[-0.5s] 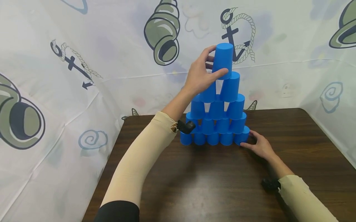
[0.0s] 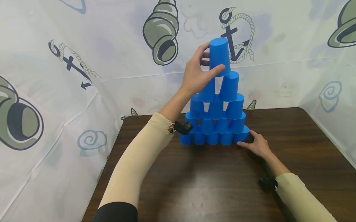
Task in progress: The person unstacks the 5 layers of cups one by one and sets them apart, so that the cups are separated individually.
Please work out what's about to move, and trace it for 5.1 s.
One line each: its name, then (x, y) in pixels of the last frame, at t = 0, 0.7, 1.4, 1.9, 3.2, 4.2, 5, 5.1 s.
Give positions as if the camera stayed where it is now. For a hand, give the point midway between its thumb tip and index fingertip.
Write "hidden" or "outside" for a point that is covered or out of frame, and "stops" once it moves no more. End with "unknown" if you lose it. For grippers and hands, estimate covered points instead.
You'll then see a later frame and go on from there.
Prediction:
blue plastic cup: (220, 57) (178, 65) (139, 123) (128, 139) (128, 141) (131, 142) stops
left hand: (214, 55) (170, 65) (133, 121) (123, 137) (122, 139) (132, 109) (198, 84) (201, 83)

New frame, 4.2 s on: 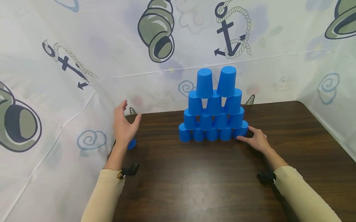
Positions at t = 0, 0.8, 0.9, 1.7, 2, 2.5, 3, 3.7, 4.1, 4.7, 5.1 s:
blue plastic cup: (205, 83) (205, 83) (205, 83) (201, 80) (182, 80) (153, 111) (142, 133) (143, 136) stops
left hand: (130, 108) (195, 81) (198, 79) (197, 75) (178, 75) (148, 106) (137, 128) (137, 132) stops

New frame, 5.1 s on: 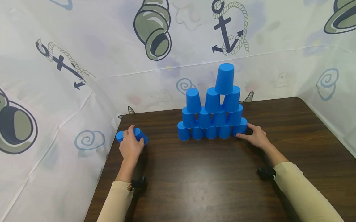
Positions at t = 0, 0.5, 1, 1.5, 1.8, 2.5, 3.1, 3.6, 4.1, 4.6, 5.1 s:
blue plastic cup: (225, 79) (225, 79) (225, 79) (225, 79) (225, 79) (226, 79) (218, 77) (162, 89) (151, 120) (155, 130) (157, 135)
left hand: (134, 131) (134, 122) (168, 99) (208, 84) (216, 76) (224, 74) (213, 73) (158, 85) (148, 116) (152, 129) (154, 133)

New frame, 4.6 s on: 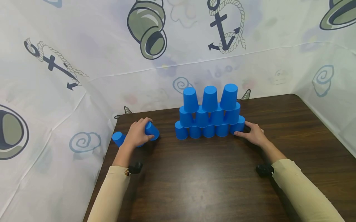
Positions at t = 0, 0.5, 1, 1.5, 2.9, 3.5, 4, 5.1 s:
blue plastic cup: (191, 100) (191, 100) (191, 100) (191, 100) (190, 99) (166, 106) (129, 135) (119, 154)
left hand: (149, 129) (151, 133) (151, 132) (166, 113) (186, 93) (161, 100) (124, 128) (113, 149)

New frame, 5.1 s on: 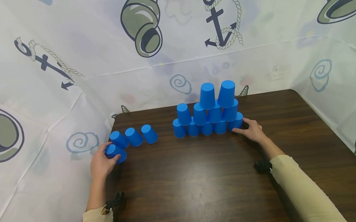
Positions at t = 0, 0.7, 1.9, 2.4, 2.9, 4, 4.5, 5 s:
blue plastic cup: (116, 154) (106, 152) stops
blue plastic cup: (207, 96) (207, 96) (207, 96) (208, 95) (208, 95) (150, 127) (136, 146) (133, 150)
left hand: (111, 149) (103, 141) (195, 96) (206, 91) (207, 90) (145, 121) (131, 142) (128, 146)

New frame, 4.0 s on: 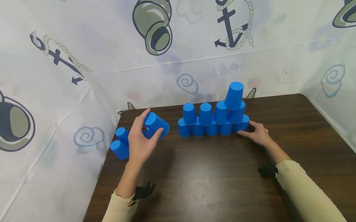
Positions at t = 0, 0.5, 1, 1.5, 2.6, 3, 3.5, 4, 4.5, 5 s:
blue plastic cup: (156, 125) (141, 144) (138, 147) (138, 147) (138, 147) (136, 147) (133, 146) stops
left hand: (152, 119) (137, 139) (134, 143) (133, 142) (131, 142) (143, 133) (197, 117) (230, 96) (236, 90) (233, 90)

